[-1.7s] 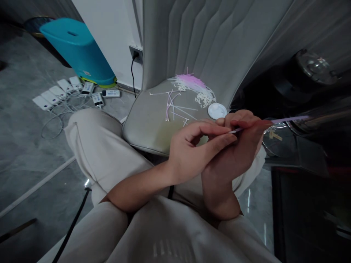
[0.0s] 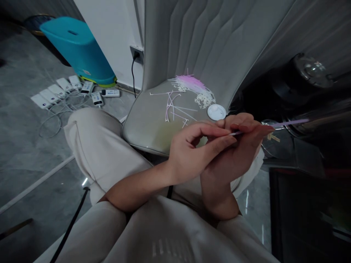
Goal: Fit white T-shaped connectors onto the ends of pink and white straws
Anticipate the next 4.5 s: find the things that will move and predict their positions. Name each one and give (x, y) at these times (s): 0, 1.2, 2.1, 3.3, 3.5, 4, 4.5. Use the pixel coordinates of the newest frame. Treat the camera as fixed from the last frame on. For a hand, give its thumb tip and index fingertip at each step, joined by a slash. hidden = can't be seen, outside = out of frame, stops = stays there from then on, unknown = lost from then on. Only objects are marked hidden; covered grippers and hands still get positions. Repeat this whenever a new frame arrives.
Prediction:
pink straw: (273, 126) (274, 125) (273, 126) (271, 127) (272, 126) (271, 126) (253, 119)
white straw with T-shaped connector: (233, 134) (234, 135) (233, 135) (233, 135) (233, 136) (233, 136) (215, 123)
left hand: (243, 139)/(229, 137) (236, 139)/(231, 137) (244, 139)/(230, 139) (241, 140)/(233, 141) (241, 139)/(233, 141) (240, 140)/(231, 141) (221, 123)/(215, 123)
right hand: (269, 113)/(233, 133) (272, 112)/(236, 132) (267, 114)/(233, 134) (271, 116)/(231, 138) (272, 115)/(230, 138) (267, 114)/(230, 135) (239, 118)/(219, 116)

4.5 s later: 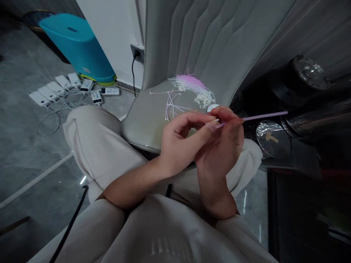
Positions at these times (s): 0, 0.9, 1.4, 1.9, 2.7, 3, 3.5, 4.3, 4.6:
pink straw: (251, 118) (229, 123) (205, 125) (205, 130) (259, 138) (254, 137) (244, 142) (253, 136) (258, 137)
white straw with T-shaped connector: (214, 122) (196, 123) (188, 140) (186, 143) (211, 155) (209, 154) (201, 135) (219, 132) (208, 159)
left hand: (221, 122)/(215, 122) (206, 119)/(202, 122) (200, 108)/(190, 114) (204, 110)/(192, 116) (223, 134)/(220, 129) (224, 136)/(226, 134) (218, 132)/(211, 134) (216, 136)/(218, 130) (214, 135)/(220, 128)
right hand: (238, 118)/(218, 115) (225, 116)/(204, 110) (202, 126)/(197, 119) (204, 140)/(200, 154) (240, 138)/(245, 131) (232, 132)/(220, 127) (211, 135)/(213, 127) (228, 132)/(219, 127) (231, 129)/(224, 133)

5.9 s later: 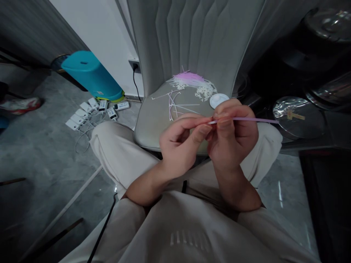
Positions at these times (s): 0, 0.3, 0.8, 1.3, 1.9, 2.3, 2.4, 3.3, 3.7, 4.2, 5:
pink straw: (247, 119) (249, 124) (253, 128) (243, 120) (234, 112) (222, 102) (224, 99) (228, 100) (226, 106) (229, 104) (237, 102)
white straw with T-shaped connector: (212, 123) (213, 127) (213, 131) (207, 134) (200, 137) (197, 138) (197, 137) (201, 122) (204, 115) (206, 115) (206, 120)
left hand: (209, 128)/(214, 122) (210, 131)/(215, 126) (210, 136)/(218, 128) (205, 135)/(218, 123) (205, 139)/(212, 122) (205, 119)/(215, 113) (206, 117)/(216, 110) (201, 115)/(207, 117) (204, 120)/(210, 116) (205, 119)/(205, 120) (205, 122)/(207, 123)
right hand: (217, 117)/(215, 122) (220, 121)/(215, 126) (217, 127)/(216, 130) unknown

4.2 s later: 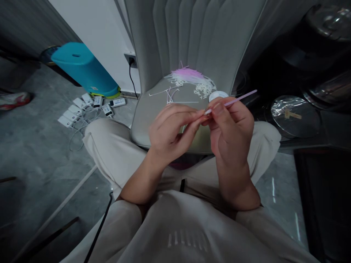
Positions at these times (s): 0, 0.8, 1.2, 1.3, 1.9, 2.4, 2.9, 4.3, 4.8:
pink straw: (233, 102) (242, 100) (240, 99) (240, 100) (226, 103) (226, 105) (231, 102) (209, 133) (207, 144)
white straw with T-shaped connector: (207, 113) (207, 118) (203, 125) (202, 127) (196, 136) (198, 118) (200, 118) (195, 140) (202, 144)
left hand: (206, 117)/(207, 119) (206, 121)/(209, 122) (207, 127)/(215, 124) (206, 125)/(213, 126) (204, 121)/(207, 121) (200, 121)/(204, 126) (199, 119)/(201, 128) (197, 138)/(200, 146) (197, 146)/(204, 156)
right hand: (211, 101)/(211, 110) (207, 106)/(210, 118) (206, 107)/(208, 116) (206, 107)/(208, 117) (209, 103)/(205, 116) (204, 104)/(203, 117) (207, 102)/(205, 123) unknown

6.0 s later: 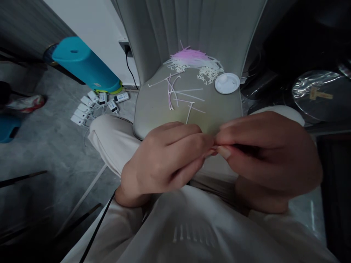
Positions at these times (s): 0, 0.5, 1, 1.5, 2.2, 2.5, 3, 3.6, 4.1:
pink straw: (217, 147) (221, 134) hidden hidden hidden (234, 98) (233, 106) stops
white straw with T-shaped connector: hidden (205, 154) (203, 122) (263, 89) (222, 106) (220, 114) (217, 121) (218, 123) (217, 126)
pink straw: (199, 110) (199, 110) (199, 110) (200, 109) (200, 80) (196, 99) (194, 112) (190, 115) (185, 122)
left hand: (206, 152)/(216, 157) (213, 141)/(214, 141) (210, 106)/(213, 105) (202, 116)/(201, 117) (200, 87)/(199, 81) (198, 98)/(206, 100) (207, 112)/(208, 121) (209, 117)/(211, 126) (212, 123)/(213, 131)
right hand: (220, 145)/(241, 170) (225, 133)/(226, 144) (217, 102)/(216, 105) (297, 54)/(289, 61) (220, 88)/(219, 92) (218, 96)/(216, 97) (218, 104)/(215, 110) (221, 107)/(214, 115) (214, 112)/(217, 116)

